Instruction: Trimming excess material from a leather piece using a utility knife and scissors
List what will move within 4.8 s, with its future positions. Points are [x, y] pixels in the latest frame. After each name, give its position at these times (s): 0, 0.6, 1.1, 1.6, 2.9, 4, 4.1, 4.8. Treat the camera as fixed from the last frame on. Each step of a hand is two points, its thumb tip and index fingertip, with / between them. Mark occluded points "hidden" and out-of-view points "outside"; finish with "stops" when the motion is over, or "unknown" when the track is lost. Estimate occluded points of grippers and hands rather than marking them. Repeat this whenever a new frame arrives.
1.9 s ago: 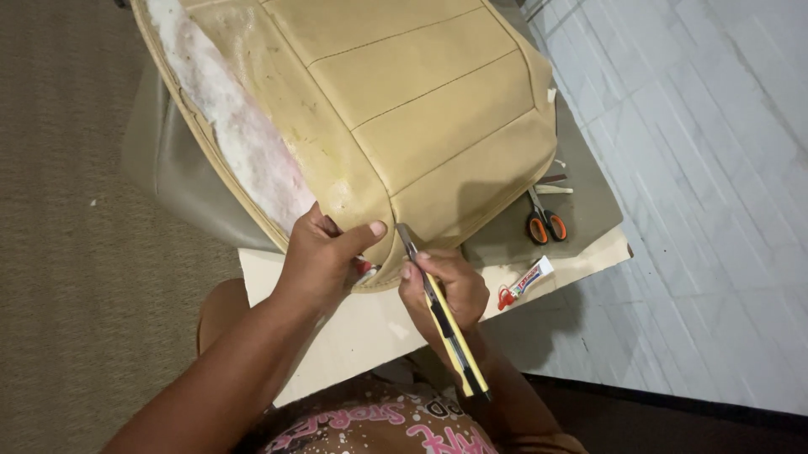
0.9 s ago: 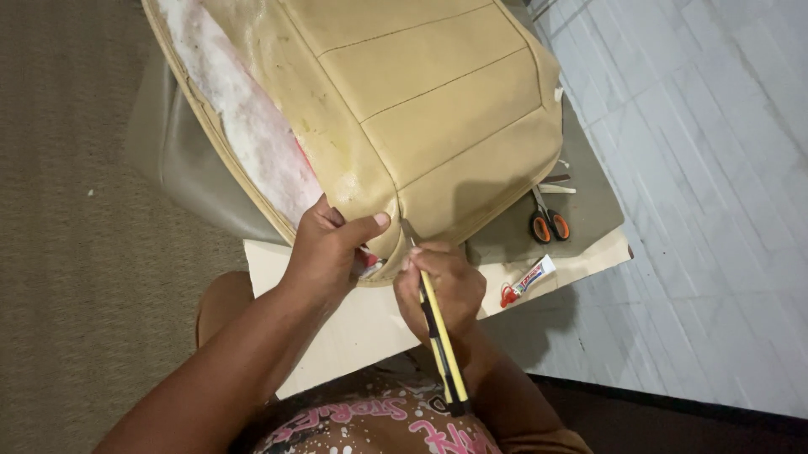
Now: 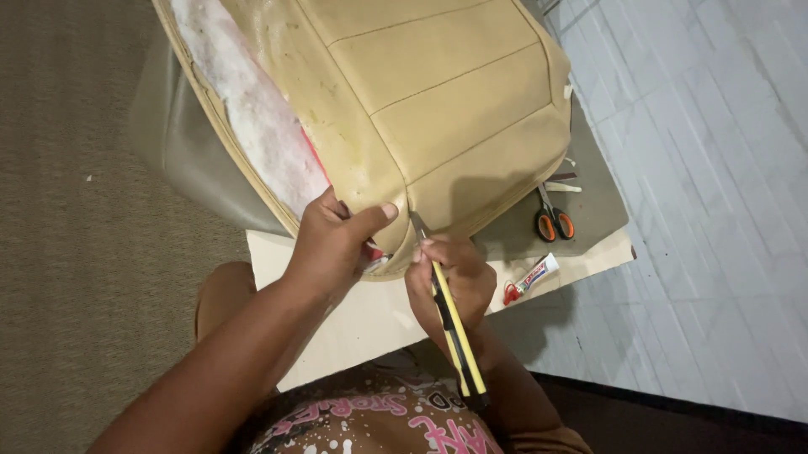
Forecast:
yellow and black utility knife: [447, 313] [445, 315] [441, 329] [441, 328] [415, 333] [443, 338] [434, 337] [433, 337]
left hand: [388, 214]/[378, 205] [378, 214]/[371, 200] [385, 215]/[372, 198] [387, 228]/[371, 204] [380, 231]/[369, 207] [384, 219]/[373, 187] [380, 224]/[367, 194] [379, 246]/[360, 217]
right hand: [418, 254]/[421, 253] [416, 257]/[421, 260] [416, 269]/[419, 271] [417, 268]/[423, 270] [400, 270]/[401, 278] [416, 272]/[418, 274] [411, 275]/[415, 277] [411, 275]/[411, 277]

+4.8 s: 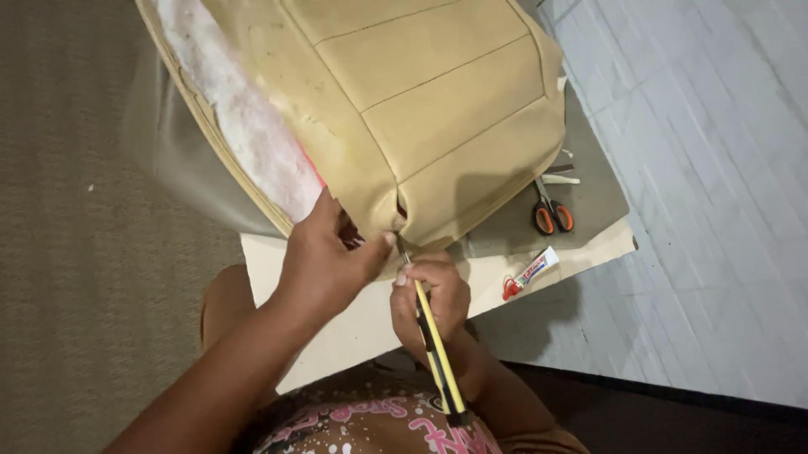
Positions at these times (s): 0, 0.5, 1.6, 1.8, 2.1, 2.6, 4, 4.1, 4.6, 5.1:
yellow and black utility knife: [431, 333] [440, 337] [455, 298] [477, 272] [484, 210] [472, 245] [483, 250] [475, 248] [442, 270] [441, 280]
tan leather cushion cover with stuffing: [372, 101] [373, 101] [380, 97] [382, 74] [378, 57] [374, 59] [376, 62] [374, 61] [369, 64] [371, 57]
left hand: [375, 242]/[356, 214] [383, 234]/[372, 203] [381, 232]/[367, 199] [392, 214]/[379, 175] [378, 164]/[369, 141] [387, 181]/[379, 164] [388, 184]/[378, 169] [387, 184]/[377, 167] [385, 181]/[379, 164] [379, 176]/[375, 165]
right hand: [408, 271]/[408, 273] [416, 286]/[417, 281] [425, 257]/[425, 260] [461, 230]/[463, 221] [438, 166]/[444, 158] [434, 200]/[449, 191] [438, 210]/[439, 193] [432, 204]/[443, 193] [406, 224]/[413, 225] [406, 234]/[414, 236]

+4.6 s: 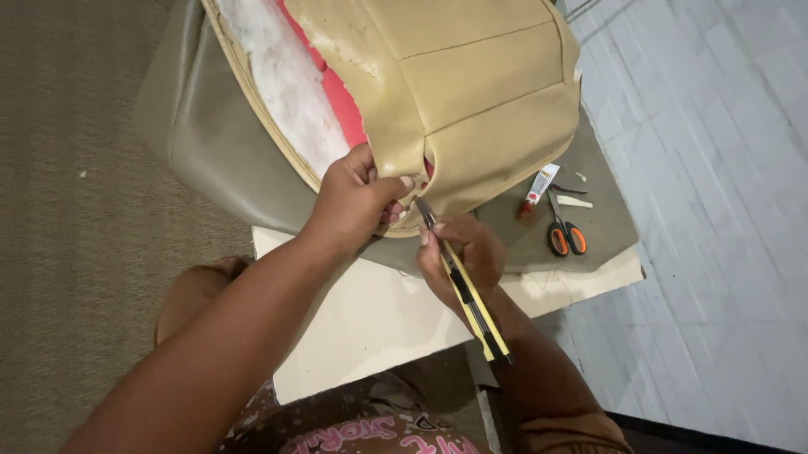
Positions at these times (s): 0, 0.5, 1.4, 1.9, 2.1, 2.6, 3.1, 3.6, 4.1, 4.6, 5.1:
yellow and black utility knife: [461, 282] [458, 293] [475, 274] [458, 286] [464, 284] [466, 280] [482, 263] [429, 264] [436, 269] [450, 261] [492, 325]
left hand: [408, 186]/[402, 168] [402, 180]/[397, 168] [396, 217]/[384, 196] [390, 209]/[385, 185] [383, 205]/[382, 180] [396, 174]/[385, 173] [404, 190]/[389, 175] [392, 183]/[386, 182] [391, 190]/[391, 124] [403, 207]/[406, 203] [399, 204]/[405, 205]
right hand: [425, 232]/[434, 233] [424, 242]/[433, 244] [432, 226]/[442, 226] [415, 237]/[428, 241] [419, 234]/[432, 239] [426, 234]/[439, 235] [447, 203]/[449, 201] [432, 207]/[424, 202] [433, 213]/[430, 206] [452, 200]/[449, 202] [444, 265]/[450, 233]

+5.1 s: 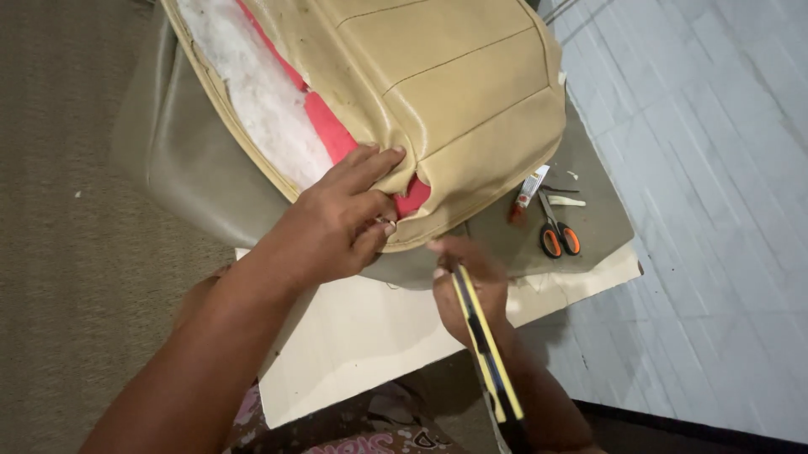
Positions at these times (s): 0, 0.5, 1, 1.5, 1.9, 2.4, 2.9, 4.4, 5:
yellow and black utility knife: [480, 334] [492, 254] [463, 150] [434, 311] [467, 345] [436, 314] [420, 314] [432, 311] [442, 305]
left hand: [379, 218]/[385, 219] [379, 214]/[382, 218] [379, 215]/[380, 220] [389, 218]/[383, 223] [385, 217]/[384, 223] [387, 217]/[386, 220] [385, 217]/[381, 222] [405, 235]/[362, 231] [394, 233]/[371, 240]
right hand: [430, 276]/[434, 243] [510, 187]/[504, 165] [468, 142]/[469, 113] [438, 288]/[420, 268] [420, 309]/[427, 289] [420, 276]/[414, 277] [406, 275]/[398, 282] [405, 272]/[413, 262] [421, 263]/[428, 262]

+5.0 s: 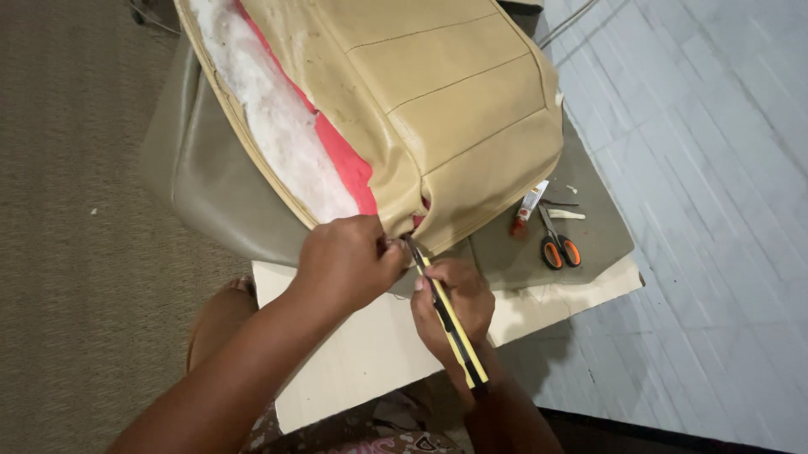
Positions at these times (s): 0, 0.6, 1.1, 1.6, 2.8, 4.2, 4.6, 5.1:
yellow and black utility knife: [446, 315] [470, 319] [436, 327] [458, 328] [442, 330] [446, 329] [435, 333] [430, 341]
tan leather cushion cover with stuffing: [384, 106] [401, 112] stops
left hand: [399, 246]/[378, 253] [412, 242]/[400, 256] [409, 244]/[398, 259] [416, 244]/[403, 253] [401, 240]/[390, 253] [403, 254]/[397, 257] [398, 249]/[399, 256] [403, 242]/[377, 251]
right hand: [426, 275]/[432, 274] [449, 282]/[456, 283] [427, 290]/[426, 291] [447, 291]/[445, 294] [439, 293]/[431, 290] [433, 293]/[430, 300] [424, 293]/[425, 298] [430, 310]/[420, 304]

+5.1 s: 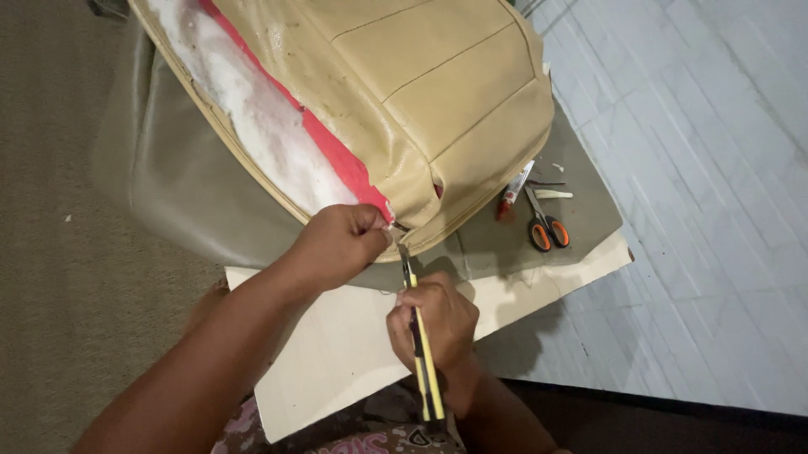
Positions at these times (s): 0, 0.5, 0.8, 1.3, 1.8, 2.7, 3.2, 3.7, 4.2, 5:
yellow and black utility knife: [419, 335] [434, 319] [436, 321] [422, 331] [433, 323] [458, 308] [506, 295] [517, 222] [497, 164] [486, 194]
left hand: [387, 234]/[360, 246] [388, 230]/[379, 245] [375, 231]/[369, 245] [375, 241]/[357, 239] [380, 247]/[362, 239] [378, 239]/[379, 229] [354, 188]/[367, 217] [410, 171]/[394, 171] [393, 149]/[369, 139] [375, 165]/[363, 142]
right hand: [417, 303]/[407, 298] [422, 278]/[419, 281] [422, 281]/[418, 285] [413, 289]/[408, 293] [409, 281]/[413, 283] [408, 279]/[413, 275] [461, 265]/[470, 260] [462, 187]/[485, 173] [436, 135]/[461, 129] [429, 160]/[449, 164]

